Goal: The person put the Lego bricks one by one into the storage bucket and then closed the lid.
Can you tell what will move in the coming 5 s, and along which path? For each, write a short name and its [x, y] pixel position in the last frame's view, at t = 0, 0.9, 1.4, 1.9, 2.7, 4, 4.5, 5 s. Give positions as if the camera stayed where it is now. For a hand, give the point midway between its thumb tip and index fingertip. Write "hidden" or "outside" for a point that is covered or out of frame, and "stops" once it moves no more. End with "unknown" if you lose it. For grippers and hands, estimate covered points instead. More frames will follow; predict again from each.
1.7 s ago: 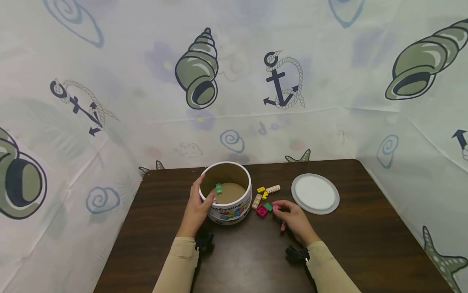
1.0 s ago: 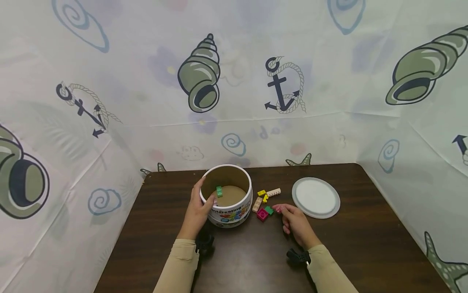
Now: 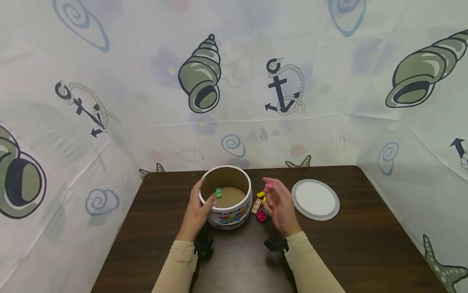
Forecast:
thin pink Lego brick: [269, 186] [234, 162] [232, 164] [231, 161] [225, 195] stops
right hand: [261, 180] [227, 156] [226, 158] [224, 158] [228, 163] [269, 207] [264, 209] [260, 213]

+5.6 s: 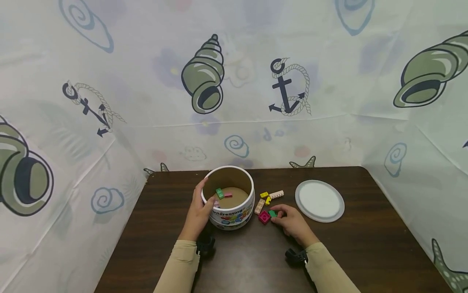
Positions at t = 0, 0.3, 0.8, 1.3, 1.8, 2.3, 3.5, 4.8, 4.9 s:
dark green Lego brick: [273, 213] [273, 210] [276, 207] [265, 188] [238, 153] [232, 160] hidden hidden hidden
right hand: [264, 214] [266, 210] [269, 205] [263, 181] [235, 151] [227, 155] [221, 161] [253, 181] [257, 185]

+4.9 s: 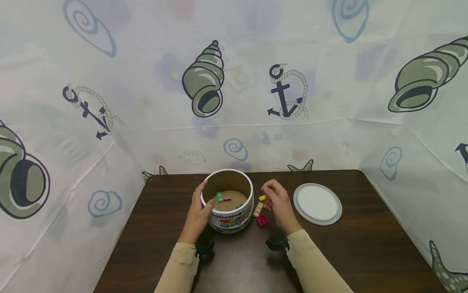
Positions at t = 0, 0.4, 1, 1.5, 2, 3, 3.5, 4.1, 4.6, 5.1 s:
square magenta Lego brick: [262, 221] [262, 221] [262, 221] [262, 220] [262, 219] [265, 218] [268, 214] [273, 220] [269, 202] [242, 162]
right hand: [256, 188] [270, 206] [262, 209] [255, 215] [255, 217] [257, 219] [256, 216] [264, 210] [264, 192] [237, 155]

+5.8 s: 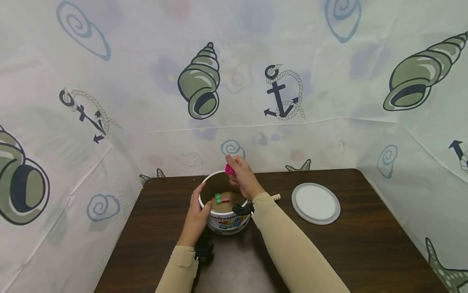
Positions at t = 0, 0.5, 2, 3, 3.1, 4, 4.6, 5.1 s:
square magenta Lego brick: [230, 169] [222, 181] [215, 206] stops
right hand: [223, 162] [222, 162] [247, 162] [272, 193] [273, 193] [270, 200] [269, 203] [268, 203]

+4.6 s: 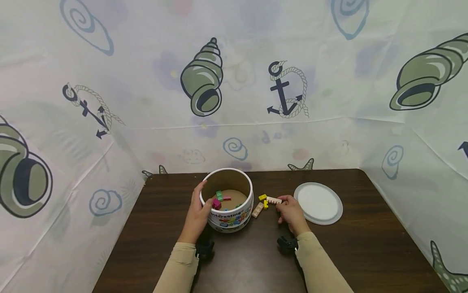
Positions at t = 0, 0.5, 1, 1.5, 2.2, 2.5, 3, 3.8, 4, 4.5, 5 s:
long beige Lego brick: [274, 200] [273, 200] [277, 192] [277, 195] [280, 199] [261, 178] [236, 159] [234, 160] [233, 161] [225, 204] [225, 204]
right hand: [271, 202] [270, 202] [274, 195] [274, 194] [274, 189] [255, 169] [230, 155] stops

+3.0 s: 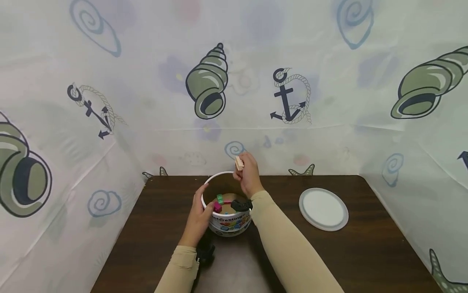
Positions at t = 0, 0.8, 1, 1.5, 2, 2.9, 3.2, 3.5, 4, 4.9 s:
long beige Lego brick: [239, 163] [237, 164] [236, 164] [227, 208] stops
right hand: [232, 159] [230, 156] [231, 156] [230, 157] [231, 156] [270, 188] [270, 201] [267, 202] [261, 206] [261, 211]

